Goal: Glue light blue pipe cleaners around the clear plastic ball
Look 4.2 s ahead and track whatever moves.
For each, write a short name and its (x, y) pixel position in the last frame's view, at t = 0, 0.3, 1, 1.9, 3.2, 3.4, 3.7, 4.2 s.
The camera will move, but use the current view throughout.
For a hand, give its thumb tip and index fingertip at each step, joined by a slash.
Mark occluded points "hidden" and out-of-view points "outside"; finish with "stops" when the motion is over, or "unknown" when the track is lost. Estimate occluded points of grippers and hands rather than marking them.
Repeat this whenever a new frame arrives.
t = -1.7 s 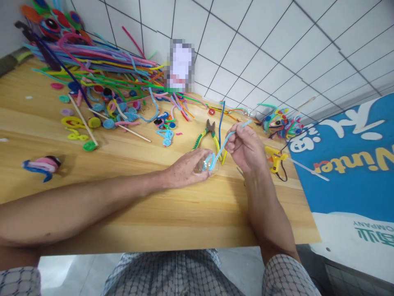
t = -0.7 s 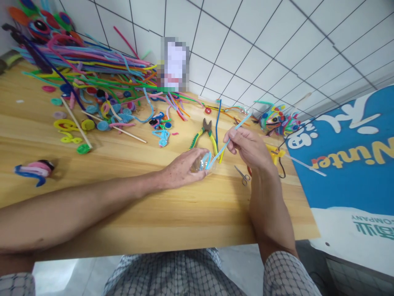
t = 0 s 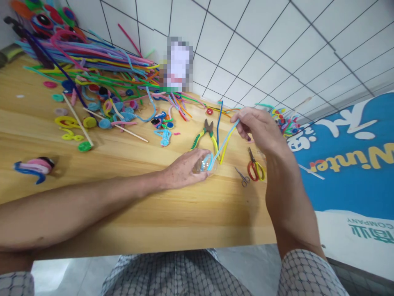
right hand: (236, 110)/(235, 125) (250, 111)/(235, 123) (231, 128)/(231, 142) (227, 138)/(223, 146) (222, 145)/(220, 150) (215, 153)/(217, 155) (219, 147)/(220, 153) (222, 143)/(220, 148)

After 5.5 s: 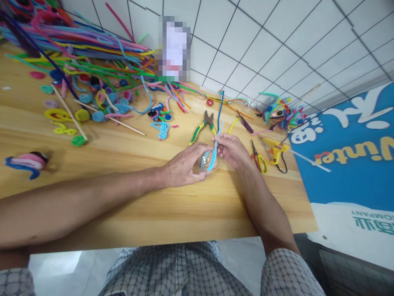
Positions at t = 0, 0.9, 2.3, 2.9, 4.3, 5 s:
clear plastic ball: (206, 160) (208, 166) (207, 142) (205, 141) (208, 155) (208, 154)
light blue pipe cleaner: (215, 152) (213, 160) (205, 142) (202, 139) (209, 153) (208, 154)
left hand: (207, 172)/(215, 154) (206, 176)/(222, 156) (209, 149)/(201, 131) (208, 151)/(201, 127) (205, 166)/(216, 149) (206, 166)/(216, 146)
right hand: (211, 138)/(213, 141) (208, 141)/(215, 147) (208, 143)/(208, 147) (212, 156)/(206, 150) (215, 148)/(210, 151) (228, 139)/(214, 139)

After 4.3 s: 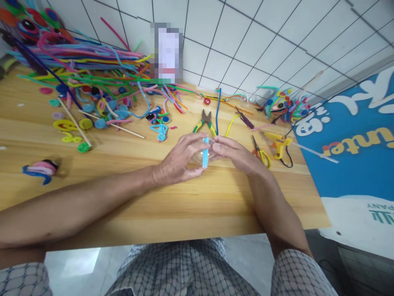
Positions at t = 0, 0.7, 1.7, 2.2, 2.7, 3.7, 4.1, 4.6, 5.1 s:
light blue pipe cleaner: (206, 151) (204, 151) (206, 147) (207, 151) (206, 151) (204, 151) (201, 147) (211, 142) (213, 142)
left hand: (203, 164)/(211, 146) (204, 164)/(210, 143) (204, 167)/(211, 147) (204, 169)/(214, 149) (204, 169)/(212, 147) (206, 172)/(207, 144) (206, 165)/(204, 139) (205, 154)/(207, 141) (199, 145)/(205, 141)
right hand: (209, 145)/(207, 149) (221, 135)/(210, 136) (235, 144)/(231, 149) (225, 155)/(219, 152) (231, 151)/(230, 155) (222, 160)/(221, 161) (222, 158)/(222, 163) (239, 157)/(229, 154) (238, 154)/(231, 151)

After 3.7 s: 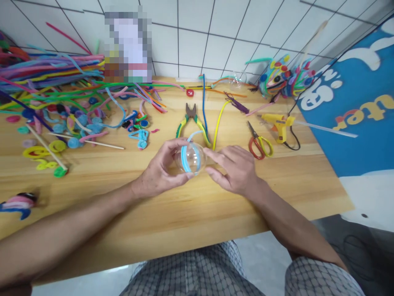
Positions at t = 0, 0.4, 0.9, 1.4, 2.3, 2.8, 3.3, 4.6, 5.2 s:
clear plastic ball: (193, 159) (189, 153) (190, 156) (185, 152) (186, 158) (191, 167) (194, 177) (178, 175) (189, 179)
light blue pipe cleaner: (185, 154) (181, 149) (191, 142) (192, 142) (186, 142) (189, 149) (187, 163) (166, 159) (184, 162)
left hand: (192, 177)/(188, 145) (190, 169)/(183, 139) (182, 159)/(188, 141) (174, 149)/(187, 141) (177, 160)/(186, 142) (182, 173)/(191, 148) (187, 201)/(192, 160) (171, 193)/(159, 181) (185, 192)/(183, 192)
right hand: (210, 159)/(210, 159) (210, 157)/(212, 162) (229, 152)/(215, 152) (225, 150)/(216, 148) (229, 140)/(229, 144) (210, 153)/(207, 151) (217, 150)/(218, 130) (200, 186)/(205, 165) (202, 199)/(200, 166)

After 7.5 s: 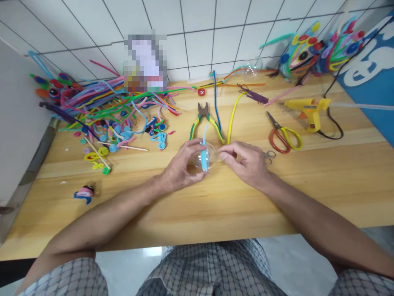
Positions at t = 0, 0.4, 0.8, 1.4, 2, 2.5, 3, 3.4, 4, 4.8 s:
light blue pipe cleaner: (204, 154) (207, 157) (207, 158) (207, 158) (214, 156) (212, 148) (211, 146) (219, 148) (208, 145) (208, 149)
left hand: (206, 174)/(207, 148) (210, 174)/(212, 152) (211, 175)/(213, 153) (212, 175)/(208, 149) (210, 173)/(205, 144) (207, 166)/(208, 147) (209, 166)/(209, 144) (210, 167)/(211, 140) (208, 168)/(211, 139) (209, 170)/(207, 145)
right hand: (220, 153)/(219, 155) (209, 169)/(205, 148) (207, 170)/(204, 147) (207, 173)/(204, 145) (213, 168)/(213, 155) (219, 156)/(218, 140) (206, 160)/(205, 147) (207, 159)/(205, 148) (205, 156)/(207, 143) (297, 119)/(300, 113)

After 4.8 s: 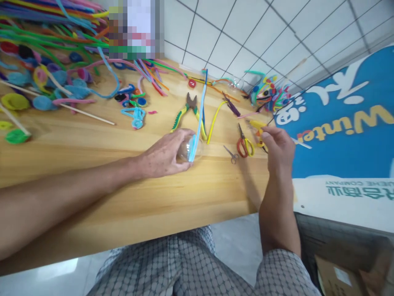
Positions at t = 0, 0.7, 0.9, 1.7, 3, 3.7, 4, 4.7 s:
light blue pipe cleaner: (196, 141) (193, 130) (197, 131) (194, 129) (206, 129) stops
yellow hot glue gun: (261, 130) (263, 118) (264, 113) (231, 136) (232, 139) (233, 139) stops
left hand: (190, 162)/(197, 136) (187, 153)/(192, 130) (189, 154)/(195, 131) (190, 154)/(197, 126) (191, 152)/(201, 134) stops

